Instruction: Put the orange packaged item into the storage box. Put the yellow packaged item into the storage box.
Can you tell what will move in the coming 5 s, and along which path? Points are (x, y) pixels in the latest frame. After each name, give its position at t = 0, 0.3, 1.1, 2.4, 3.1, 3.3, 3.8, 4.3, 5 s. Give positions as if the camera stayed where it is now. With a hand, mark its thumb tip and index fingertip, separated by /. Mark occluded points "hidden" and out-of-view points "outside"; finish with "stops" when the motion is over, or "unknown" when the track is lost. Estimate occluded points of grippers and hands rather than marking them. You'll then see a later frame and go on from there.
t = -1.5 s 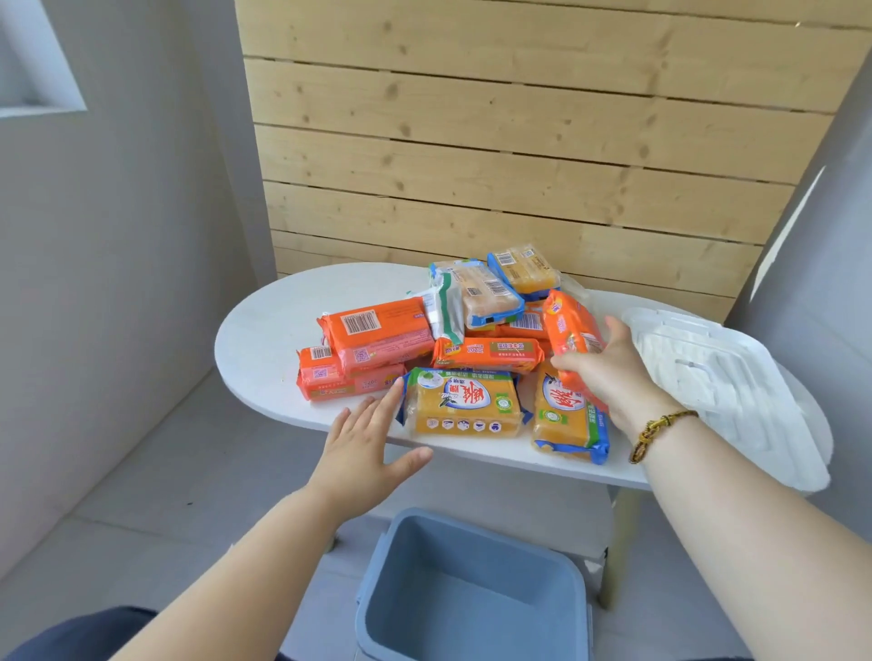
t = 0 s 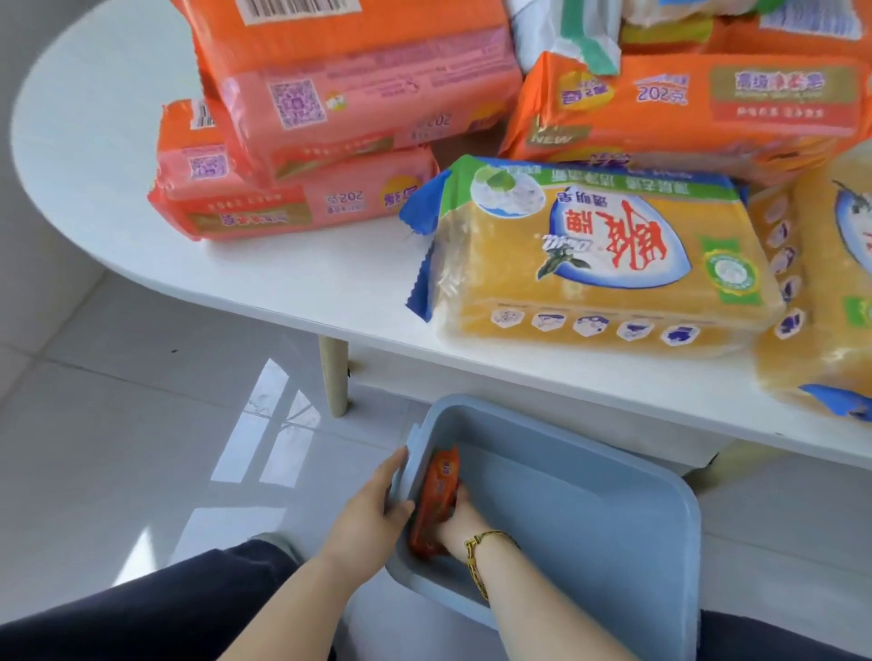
yellow soap pack with blue ends: (822, 279) (822, 279) (822, 279) (589, 641) (461, 509) (461, 510) (467, 523) stops
yellow soap pack with blue ends: (599, 252) (599, 252) (599, 252) (599, 252) (599, 252) (599, 252) (599, 252) (599, 252) (558, 264)
left hand: (406, 495)/(405, 439) (407, 492)/(408, 436) (440, 464)/(487, 376) (381, 510)/(389, 453) (393, 512)/(401, 440) (391, 513)/(401, 443) (397, 511)/(401, 454) (348, 444)/(405, 392) (335, 402)/(344, 250)
right hand: (407, 508)/(428, 485) (408, 517)/(428, 489) outside outside/(565, 542) (447, 528)/(480, 481) (448, 532)/(471, 485) (478, 519)/(503, 479) (811, 548)/(736, 433) (514, 373)/(557, 124)

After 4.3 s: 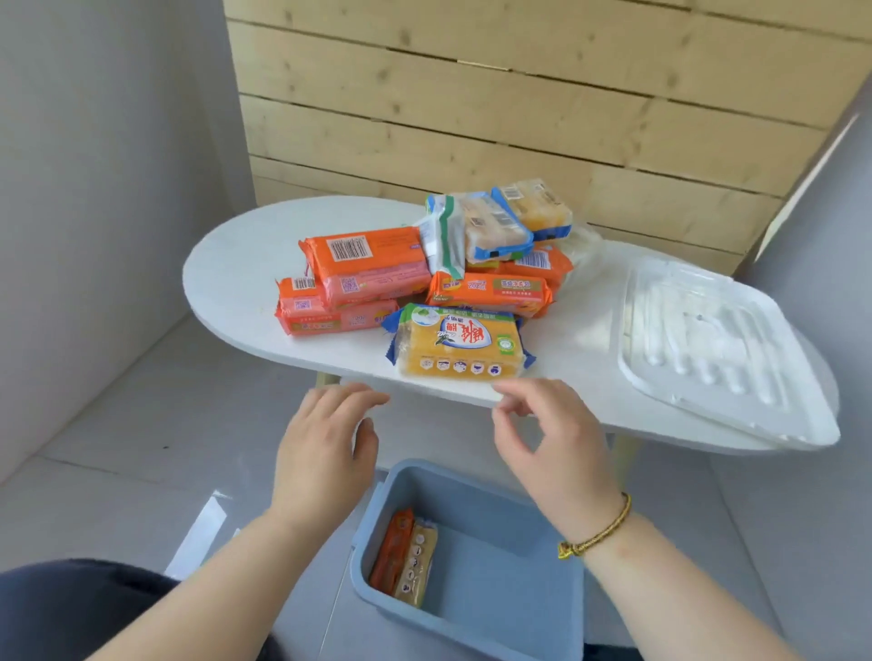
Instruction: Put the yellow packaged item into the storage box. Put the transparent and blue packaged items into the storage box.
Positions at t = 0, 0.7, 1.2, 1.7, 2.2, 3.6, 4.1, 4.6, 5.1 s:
yellow soap pack with blue ends: (459, 342) (445, 344) (447, 364) (484, 472) (484, 577) (441, 566) stops
clear pale soap pack with blue trim: (489, 225) (489, 225) (489, 225) (489, 225) (489, 225) (489, 225) (489, 225) (458, 215) (506, 210)
left hand: (356, 416)/(381, 397) (345, 410)/(358, 338) (347, 415)/(364, 346) (357, 468)/(367, 415) (382, 563)/(370, 500) (403, 478)/(393, 423) (379, 414)/(391, 354) (386, 412)/(395, 333) (402, 425)/(393, 350)
right hand: (498, 403)/(490, 385) (429, 389)/(440, 295) (430, 402)/(450, 320) (459, 509)/(479, 408) (466, 557)/(488, 540) (436, 511)/(450, 486) (500, 257)/(512, 227) (441, 237)/(504, 202) (492, 220)/(550, 169)

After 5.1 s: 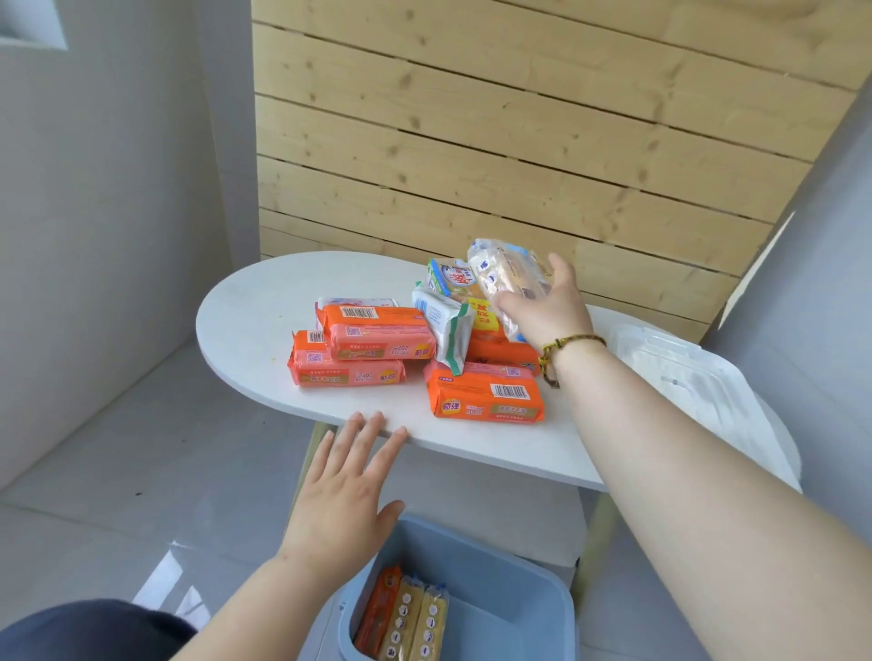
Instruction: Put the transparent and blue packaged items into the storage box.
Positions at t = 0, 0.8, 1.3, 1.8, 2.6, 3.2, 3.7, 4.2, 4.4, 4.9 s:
clear pale soap pack with blue trim: (508, 282) (488, 596) (462, 644) (449, 651) (453, 636) stops
blue and clear amber soap pack: (526, 277) (526, 277) (526, 277) (526, 277) (526, 277) (520, 279) (512, 271) (551, 261) (572, 296) (507, 563)
left hand: (407, 479)/(402, 405) (408, 603)/(388, 541) outside/(387, 570) (432, 656)/(394, 580) (464, 520)/(466, 489) (429, 440)/(407, 440) (421, 430)/(412, 440) (427, 436)/(402, 445) (432, 458)/(399, 450) (406, 557)/(401, 500)
right hand: (497, 291)/(546, 249) (484, 595)/(508, 558) (455, 629)/(481, 629) (434, 654)/(446, 652) (493, 552)/(470, 549) (513, 293)/(540, 273) (500, 293)/(536, 265) (547, 284)/(580, 248) (573, 326)/(606, 276) (522, 603)/(524, 529)

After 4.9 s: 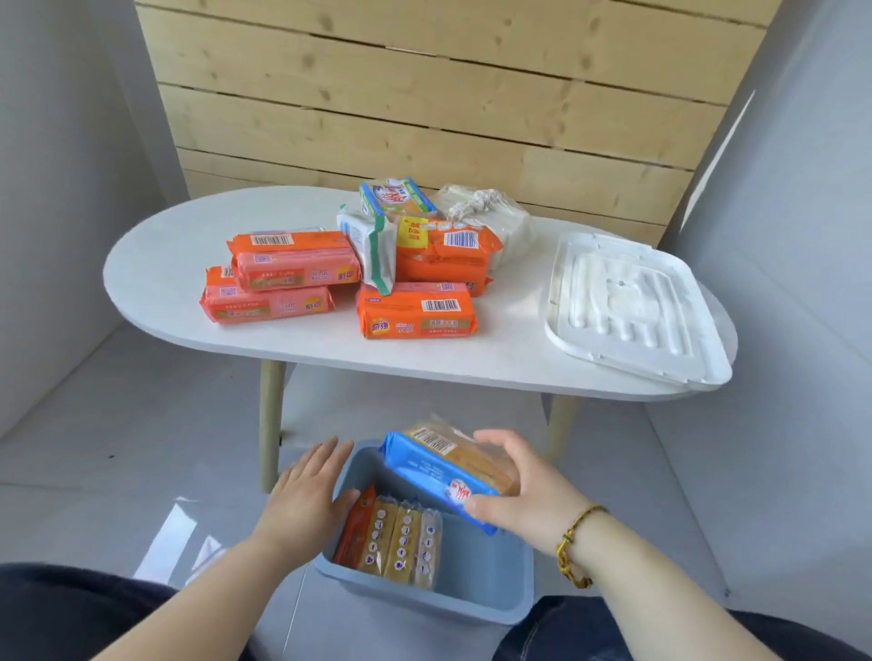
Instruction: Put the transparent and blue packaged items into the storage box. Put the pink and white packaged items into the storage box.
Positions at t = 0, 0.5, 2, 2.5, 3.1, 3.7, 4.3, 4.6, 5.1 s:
blue and clear amber soap pack: (447, 467) (454, 533) (443, 572) (436, 544) stops
pink and orange soap pack: (294, 259) (294, 259) (294, 259) (294, 259) (294, 259) (274, 256) (326, 254) (458, 448) (479, 546)
left hand: (357, 477)/(350, 426) (357, 510)/(340, 462) (345, 514)/(328, 466) (353, 447)/(358, 415) (294, 377)/(277, 310) (291, 382)/(278, 309) (300, 407)/(294, 327) (344, 521)/(362, 445) (348, 585)/(369, 502)
right hand: (455, 500)/(460, 435) (453, 536)/(482, 513) (425, 572)/(446, 552) (422, 483)/(417, 471) (334, 236)/(376, 191) (294, 295)/(266, 226) (334, 317)/(301, 231) (447, 490)/(422, 433) (459, 542)/(475, 533)

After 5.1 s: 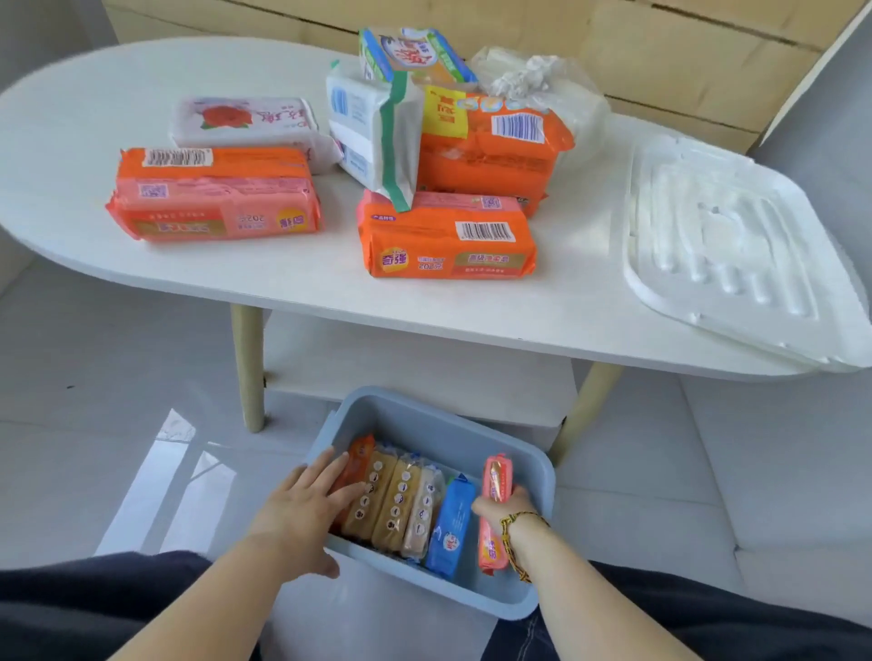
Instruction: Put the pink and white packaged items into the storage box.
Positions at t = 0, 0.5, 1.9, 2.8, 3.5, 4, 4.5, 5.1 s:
pink and orange soap pack: (495, 512) (477, 524) (477, 512) stops
white pack with green stripe: (375, 134) (375, 134) (375, 134) (374, 136) (560, 438) (516, 495) (505, 473) (505, 478)
left hand: (347, 557)/(371, 462) (382, 564)/(375, 459) (360, 367)/(375, 322) (312, 309)/(295, 215) (374, 437)/(388, 370) (401, 521)/(396, 447) (400, 542)/(387, 467) (406, 541)/(390, 470)
right hand: (472, 507)/(488, 493) (461, 518)/(478, 504) (477, 347)/(468, 351) (384, 111)/(399, 65) (577, 431)/(554, 375) (523, 482)/(528, 455) (482, 514)/(504, 455) (487, 519)/(498, 455)

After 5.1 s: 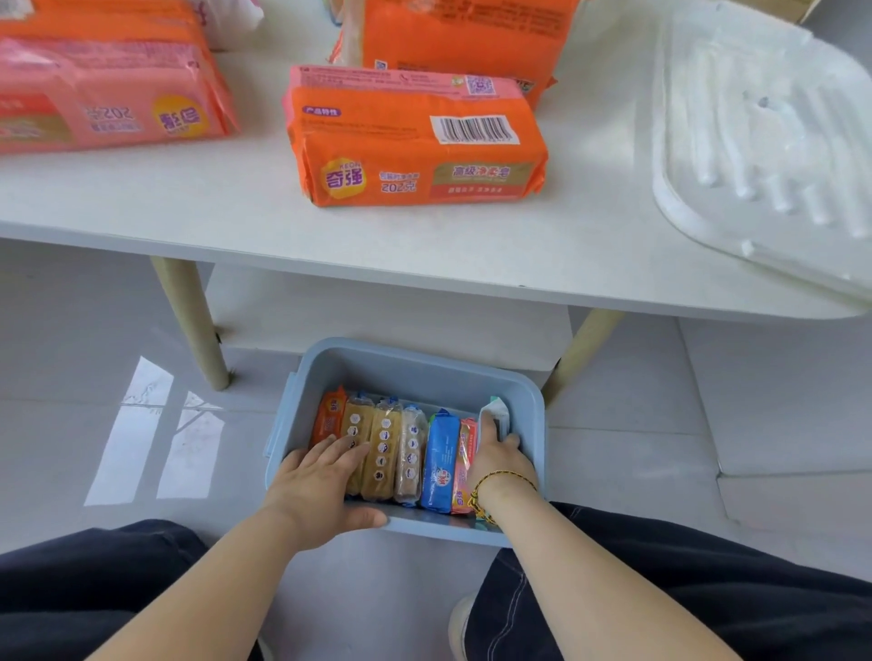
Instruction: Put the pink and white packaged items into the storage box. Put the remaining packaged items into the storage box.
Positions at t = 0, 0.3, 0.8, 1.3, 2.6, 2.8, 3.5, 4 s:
white pack with green stripe: (496, 427) (496, 428) (496, 439) (491, 441) (493, 452) stops
pink and orange soap pack: (106, 79) (106, 79) (106, 79) (106, 79) (102, 85) (98, 84) (80, 83) (383, 389)
left hand: (391, 502)/(371, 427) (394, 506)/(374, 424) (393, 506)/(377, 425) (393, 505)/(377, 426) outside outside outside (266, 395)/(276, 353)
right hand: (477, 470)/(487, 403) (480, 466)/(495, 405) (486, 487)/(493, 429) (479, 498)/(484, 441) (127, 137)/outside (106, 136)/outside (60, 151)/(11, 15) (392, 419)/(371, 395)

